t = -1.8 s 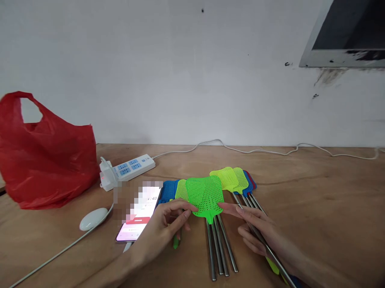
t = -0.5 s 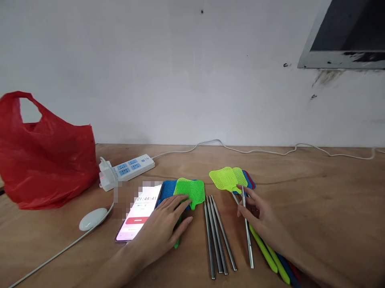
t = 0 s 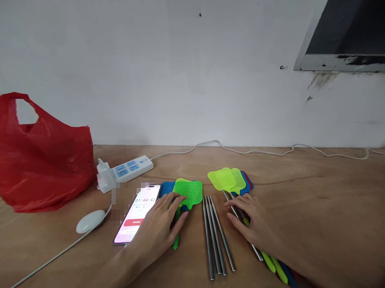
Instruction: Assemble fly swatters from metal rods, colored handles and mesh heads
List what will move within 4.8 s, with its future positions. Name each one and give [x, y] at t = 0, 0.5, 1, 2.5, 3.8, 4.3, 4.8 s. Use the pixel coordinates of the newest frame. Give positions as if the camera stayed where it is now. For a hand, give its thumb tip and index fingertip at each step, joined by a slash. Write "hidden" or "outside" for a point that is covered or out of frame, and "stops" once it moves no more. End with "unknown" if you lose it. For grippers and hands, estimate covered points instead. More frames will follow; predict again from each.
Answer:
metal rod: [245, 228] [225, 236] stops
blue mesh swatter head: hidden hidden hidden [250, 182] [260, 189] [259, 195] [266, 198]
blue swatter handle: hidden hidden hidden [283, 246] [199, 239] [197, 244] [194, 243]
metal rod: hidden hidden hidden [257, 200] [228, 213] [223, 223] [223, 222]
left hand: [185, 212]/[188, 200] [190, 221]/[186, 232] [191, 224]/[188, 234] [192, 228]/[188, 239] [200, 225]/[196, 245] [209, 248]/[203, 252] [207, 235]/[201, 259]
right hand: [231, 213]/[226, 211] [237, 209]/[233, 213] [241, 211]/[239, 212] [257, 200]/[261, 208] [238, 204]/[234, 204] [232, 211]/[228, 212] [239, 211]/[233, 212]

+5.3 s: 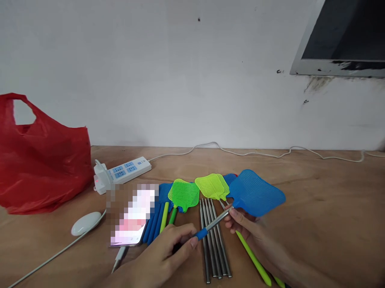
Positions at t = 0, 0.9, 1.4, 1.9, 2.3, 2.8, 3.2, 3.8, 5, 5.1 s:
blue mesh swatter head: [256, 193] [250, 187] [246, 186] [255, 188] [260, 191] [264, 189] [268, 192] [254, 202] [255, 176] [253, 177]
blue swatter handle: [188, 243] [186, 244] [174, 244] [171, 245] [169, 246] [169, 245] [170, 244] [182, 242] [169, 217] [168, 216]
metal rod: [218, 219] [216, 215] [210, 214] [212, 217] [212, 220] [212, 219] [216, 218] [213, 224] [223, 221] [223, 224]
left hand: [201, 239]/[191, 257] [212, 221]/[202, 241] [201, 220]/[191, 238] [203, 229]/[186, 247] [195, 235]/[182, 253] [189, 240]/[183, 252] [185, 245]/[185, 253] [196, 242]/[196, 249] [175, 214]/[175, 200] [171, 213]/[171, 197]
right hand: [232, 210]/[228, 212] [228, 202]/[229, 206] [226, 199]/[226, 200] [233, 199]/[232, 201] [237, 201]/[237, 202] [239, 199]/[240, 200] [245, 196]/[241, 200] [228, 208]/[225, 213] [232, 193]/[230, 203] [232, 194]/[230, 205]

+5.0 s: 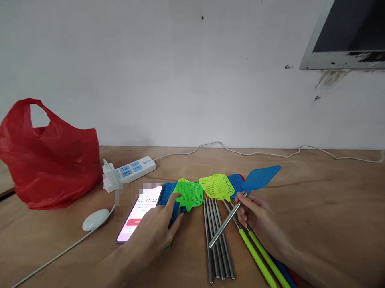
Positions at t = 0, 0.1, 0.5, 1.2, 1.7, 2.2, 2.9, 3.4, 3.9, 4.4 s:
blue mesh swatter head: [261, 178] [259, 179] [232, 173] [196, 218] [197, 210] [195, 216] [192, 222] [188, 202] [197, 223] [199, 201]
blue swatter handle: [174, 216] [173, 214] [173, 218] [167, 238] [167, 238] [167, 238] [167, 238] [167, 238] hidden hidden
metal rod: [227, 222] [227, 225] [264, 237] [263, 260] [229, 225] [227, 229] [225, 236] [230, 230] [266, 248] [258, 250]
left hand: [179, 213]/[180, 199] [176, 212]/[176, 197] [182, 209]/[180, 200] [172, 206]/[188, 199] [183, 196]/[185, 190] [185, 199]/[186, 195] [184, 200]/[176, 218] [179, 197]/[177, 211] [191, 214]/[188, 214] [188, 216]/[192, 193]
right hand: [237, 194]/[235, 204] [236, 195]/[235, 206] [240, 191]/[246, 210] [226, 231]/[242, 252] [224, 226]/[242, 247] [223, 228]/[246, 252] [221, 236]/[245, 258] [225, 230]/[248, 253] [233, 215]/[222, 217] [231, 208]/[217, 208]

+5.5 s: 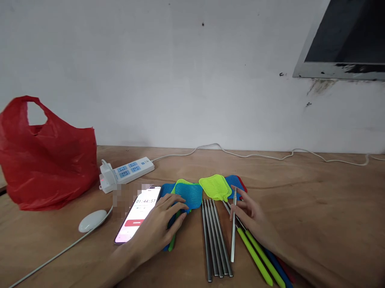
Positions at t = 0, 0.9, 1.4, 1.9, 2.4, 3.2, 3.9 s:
metal rod: [233, 226] [235, 245] [231, 242] [226, 239] [229, 235] stops
red swatter handle: [283, 268] [283, 268] [283, 268] [283, 268] [283, 268] [283, 268] [277, 256]
left hand: [184, 214]/[191, 213] [187, 218]/[193, 221] [187, 219]/[194, 221] [190, 223]/[195, 228] [190, 225]/[194, 231] stops
right hand: [230, 202]/[228, 190] [227, 227]/[214, 219] [235, 236]/[216, 233] [231, 232]/[214, 231] [233, 214]/[236, 215] [257, 207]/[253, 205] [252, 210]/[258, 215]

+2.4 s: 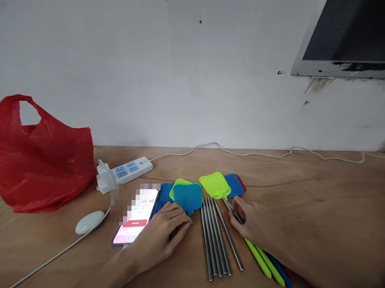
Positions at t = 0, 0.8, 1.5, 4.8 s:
red mesh swatter head: [242, 183] [242, 183] [247, 182] [227, 172]
red swatter handle: [281, 261] [281, 261] [276, 253] [270, 261]
metal rod: hidden hidden [249, 207] [242, 215]
right hand: [232, 212]/[235, 214] [256, 205]/[252, 204] [251, 208]/[257, 213] [237, 200]/[233, 214]

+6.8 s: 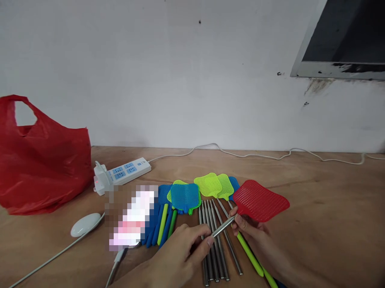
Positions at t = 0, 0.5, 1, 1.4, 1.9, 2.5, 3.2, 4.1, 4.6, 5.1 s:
red mesh swatter head: [260, 201] [263, 191] [258, 197] [261, 196] [269, 203] [265, 176] [216, 194] [200, 213] [191, 210] [198, 225]
red swatter handle: [196, 249] [185, 247] [174, 246] [171, 236] [197, 242] [171, 213] [167, 214] hidden hidden hidden
metal rod: [223, 227] [218, 224] [213, 222] [213, 216] [226, 224] [241, 231] [276, 248] [239, 238] [262, 241] [236, 227]
left hand: [215, 238]/[202, 256] [201, 243]/[189, 262] [187, 244]/[185, 255] [183, 237]/[184, 242] [209, 240]/[206, 256] [180, 209]/[173, 222] [175, 198]/[182, 191] [194, 200]/[191, 215] [185, 192]/[178, 210] [191, 201]/[192, 213]
right hand: [238, 212]/[235, 211] [241, 204]/[239, 206] [248, 198]/[238, 205] [246, 198]/[245, 212] [234, 218]/[227, 223] [250, 196]/[247, 209] [240, 209]/[244, 232] [226, 234]/[242, 253] [231, 207]/[236, 227] [211, 216]/[214, 216]

